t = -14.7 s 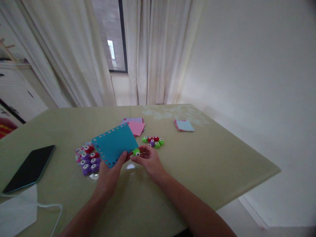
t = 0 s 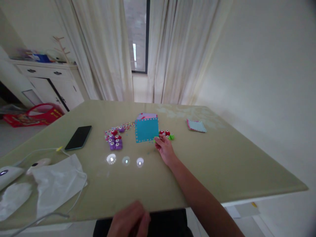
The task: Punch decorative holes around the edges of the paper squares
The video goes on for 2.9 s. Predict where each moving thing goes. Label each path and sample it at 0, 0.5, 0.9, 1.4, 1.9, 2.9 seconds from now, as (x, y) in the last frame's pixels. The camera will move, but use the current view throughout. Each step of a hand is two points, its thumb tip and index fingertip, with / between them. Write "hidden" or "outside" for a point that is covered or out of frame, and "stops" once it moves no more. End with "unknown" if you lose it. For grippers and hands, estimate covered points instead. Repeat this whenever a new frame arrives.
blue paper square: (147, 130) (146, 130) (144, 133) (144, 137) stops

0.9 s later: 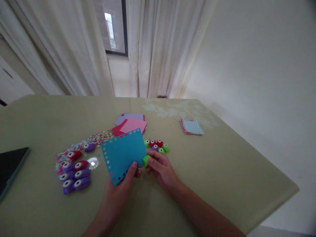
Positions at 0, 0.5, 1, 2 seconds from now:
right hand: (148, 159)/(144, 157) (145, 166)/(145, 162) (149, 159)/(149, 162) (146, 163)/(145, 165)

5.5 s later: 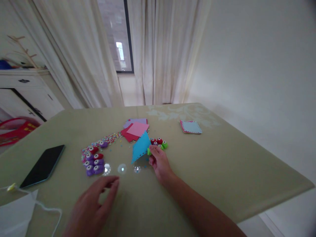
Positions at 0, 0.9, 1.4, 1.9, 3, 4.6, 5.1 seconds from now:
blue paper square: (141, 147) (128, 140) (127, 141) (124, 148) (129, 152) (146, 157) hidden
green craft hole punch: (150, 151) (140, 157) (146, 153) (157, 143) (152, 150) (170, 142) (171, 140)
left hand: (129, 180)/(128, 177) (127, 147)/(126, 152) (123, 147)/(121, 152) (119, 157)/(112, 151) (121, 160)/(117, 152) (139, 156)/(136, 166) unknown
right hand: (149, 145)/(150, 151) (139, 158)/(140, 156) (143, 156)/(145, 150) (159, 141)/(160, 139) (159, 143)/(149, 146) (170, 135)/(171, 138) (103, 147)/(107, 145)

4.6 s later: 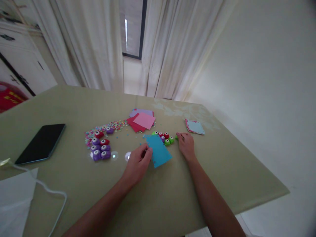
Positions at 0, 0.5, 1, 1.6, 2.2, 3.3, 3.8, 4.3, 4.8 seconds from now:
blue paper square: (158, 150) hidden hidden (143, 135) (144, 133) (152, 131) (151, 133) (149, 135) (147, 137)
purple craft hole punch: (110, 130) (110, 130) (126, 119) (166, 137) (155, 151) (170, 145) (169, 145) stops
right hand: (178, 132)/(178, 135) (113, 134)/(115, 132) (118, 121)/(121, 116) (167, 134)/(166, 133) (148, 151)/(148, 151) (163, 139)/(165, 147) (161, 140)/(164, 147) (160, 140)/(163, 149) (158, 142)/(163, 150)

